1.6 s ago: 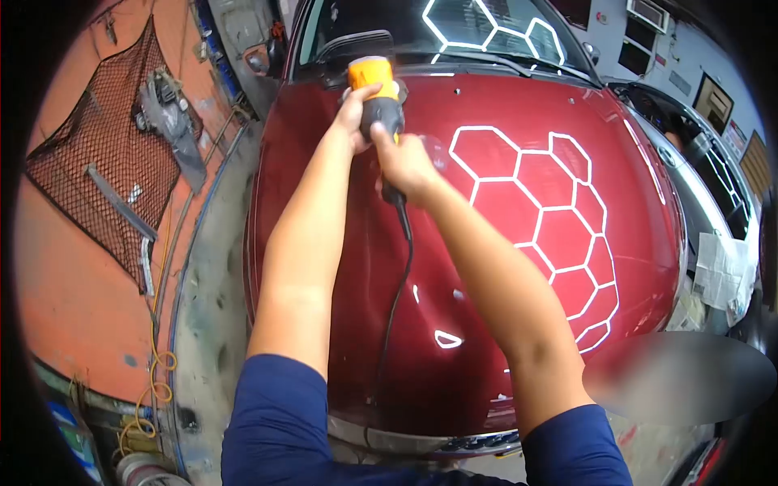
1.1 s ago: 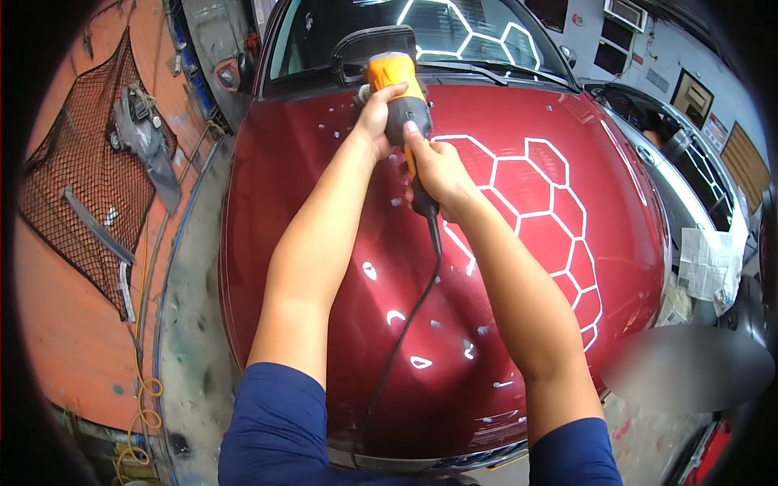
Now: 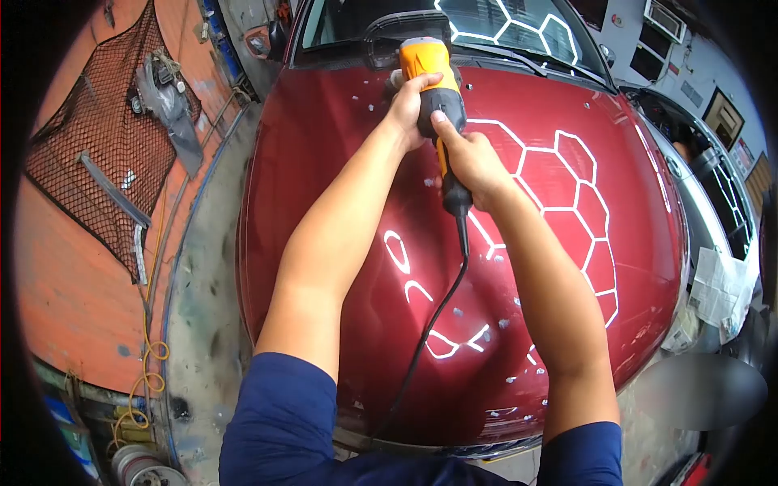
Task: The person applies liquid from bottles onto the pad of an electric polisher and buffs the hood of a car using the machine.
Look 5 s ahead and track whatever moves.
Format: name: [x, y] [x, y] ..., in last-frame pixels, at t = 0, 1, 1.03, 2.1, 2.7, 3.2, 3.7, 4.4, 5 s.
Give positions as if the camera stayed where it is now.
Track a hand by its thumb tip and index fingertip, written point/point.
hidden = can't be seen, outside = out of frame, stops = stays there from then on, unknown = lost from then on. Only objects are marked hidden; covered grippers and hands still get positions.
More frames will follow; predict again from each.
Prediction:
orange and black electric polisher: [434, 87] outside outside hidden hidden hidden outside [576, 463] outside
left hand: [440, 73]/[451, 82] outside outside unknown
right hand: [435, 115]/[438, 152] outside outside outside outside outside outside outside outside

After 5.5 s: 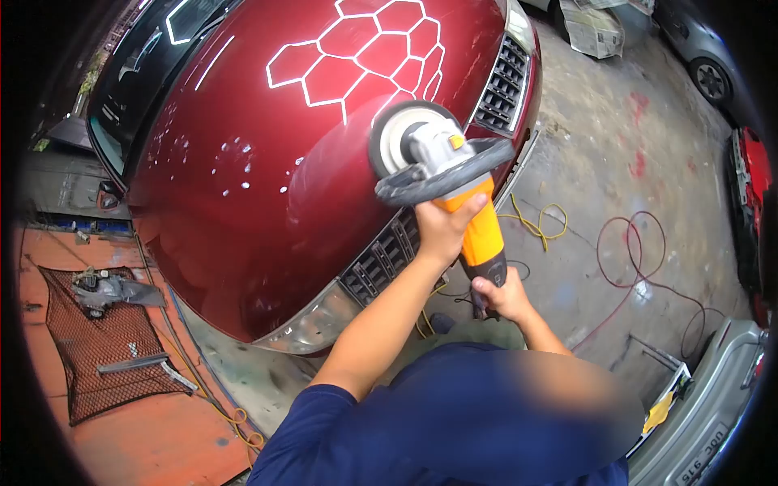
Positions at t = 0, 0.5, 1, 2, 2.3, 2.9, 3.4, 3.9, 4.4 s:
orange and black electric polisher: [463, 198] [452, 224] [395, 292] [340, 160] [289, 224] [280, 113] [234, 123] [236, 171] [238, 174]
left hand: [484, 196]/[467, 173] [475, 229]/[452, 204] [406, 301]/[380, 272] [264, 130]/[277, 161] [208, 226]/[229, 249] [215, 90]/[220, 125] [177, 106]/[185, 143] [160, 149]/[173, 179] [162, 148]/[171, 178]
right hand: [473, 281]/[481, 288] [457, 302]/[466, 308] [411, 355]/[419, 343] [394, 244]/[430, 261] [348, 301]/[383, 293] [336, 162]/[393, 149] [303, 183]/[312, 116] [295, 232]/[300, 169] [290, 255]/[308, 199]

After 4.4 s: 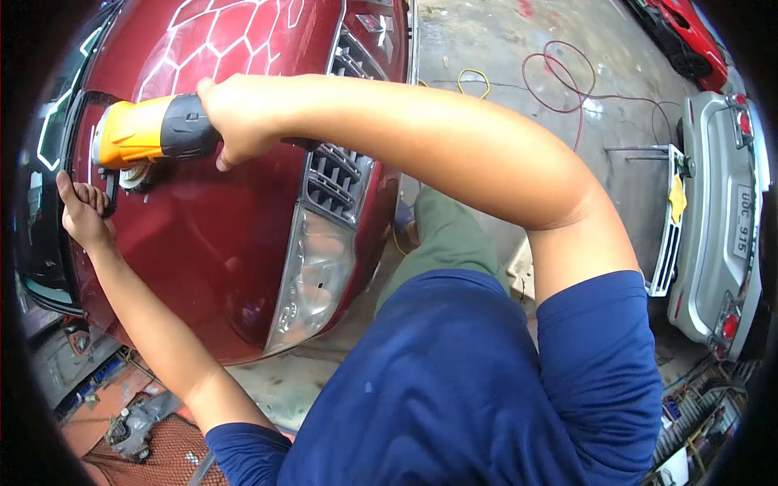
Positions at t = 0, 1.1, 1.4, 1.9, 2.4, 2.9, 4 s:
orange and black electric polisher: [137, 131] [98, 186] [94, 98] [107, 60] [80, 184] [143, 140] [78, 237]
left hand: [63, 176]/[82, 205] [57, 262]/[88, 275] [51, 149]/[73, 168] unknown
right hand: [223, 169]/[217, 101] [194, 163]/[149, 124] [182, 58]/[165, 32] [188, 24]/[179, 2] [145, 135]/[122, 113] [307, 74]/[279, 38] [130, 194]/[106, 168]

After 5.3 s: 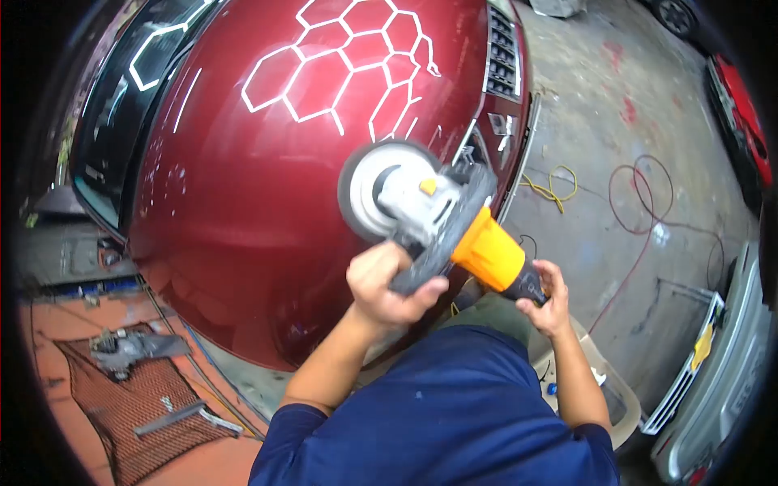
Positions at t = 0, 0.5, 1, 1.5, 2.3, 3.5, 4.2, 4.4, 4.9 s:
orange and black electric polisher: [459, 231] [523, 176] [476, 261] [431, 315] [358, 79] [147, 196] [146, 202] [150, 169] [195, 72]
left hand: [449, 282]/[404, 274] [548, 169]/[515, 152] [487, 282]/[450, 276] [423, 369]/[391, 356] [279, 40]/[294, 60] [114, 200]/[133, 222] [116, 214]/[136, 232] [118, 179]/[135, 202] [154, 69]/[165, 85]
right hand: [514, 304]/[535, 263] [531, 263]/[542, 242] [486, 332]/[502, 302] [469, 365]/[489, 328] [467, 189]/[480, 131] [199, 204]/[185, 175] [197, 204]/[179, 176] [202, 167]/[188, 140] [252, 68]/[247, 45]

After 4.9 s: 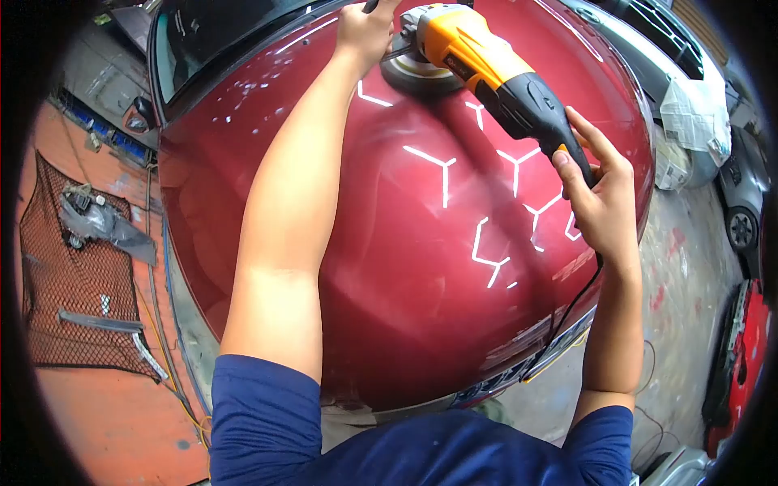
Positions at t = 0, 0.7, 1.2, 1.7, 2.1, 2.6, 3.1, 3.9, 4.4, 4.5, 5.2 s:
orange and black electric polisher: [469, 55] [311, 130] [344, 105] [488, 49] [416, 66] [263, 168] [265, 210] [456, 381] [522, 406] [512, 403] [293, 177]
left hand: outside/[390, 13] [214, 88]/[218, 137] [237, 67]/[245, 114] outside outside/[320, 30] [180, 113]/[180, 164] [169, 153]/[175, 208] [371, 413]/[366, 415] [505, 483]/[481, 468] [490, 484]/[467, 462] [194, 138]/[206, 192]
right hand: [560, 158]/[565, 117] [431, 237]/[437, 173] [468, 212]/[469, 153] [565, 148]/[571, 111] [510, 168]/[514, 123] [381, 254]/[380, 194] [405, 295]/[397, 234] [556, 420]/[571, 380] [577, 452]/[597, 419] [571, 452]/[591, 420] [433, 275]/[431, 214]

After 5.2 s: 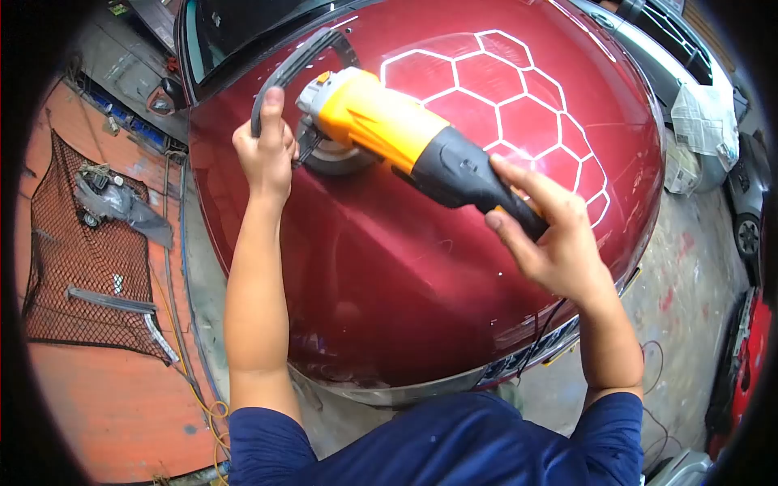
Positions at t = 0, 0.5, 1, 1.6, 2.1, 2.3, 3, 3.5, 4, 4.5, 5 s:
orange and black electric polisher: [379, 124] [500, 41] [470, 50] [362, 104] [503, 36] [523, 40] [433, 127] [530, 125] [589, 99] [480, 131] [430, 184]
left hand: [272, 87]/[274, 141] outside/[429, 1] outside/[383, 23] [256, 73]/[258, 117] outside/[418, 8] outside/[447, 2] [320, 69]/[304, 125] [422, 49]/[395, 105] [548, 19]/[517, 43] [383, 47]/[348, 99] [291, 125]/[286, 183]
right hand: [497, 217]/[499, 161] [574, 111]/[576, 81] [548, 124]/[552, 94] [470, 188]/[471, 131] [574, 106]/[578, 77] [587, 111]/[591, 85] [530, 244]/[542, 188] [601, 235]/[611, 188] [626, 204]/[636, 174] [550, 248]/[563, 200] [529, 306]/[543, 243]

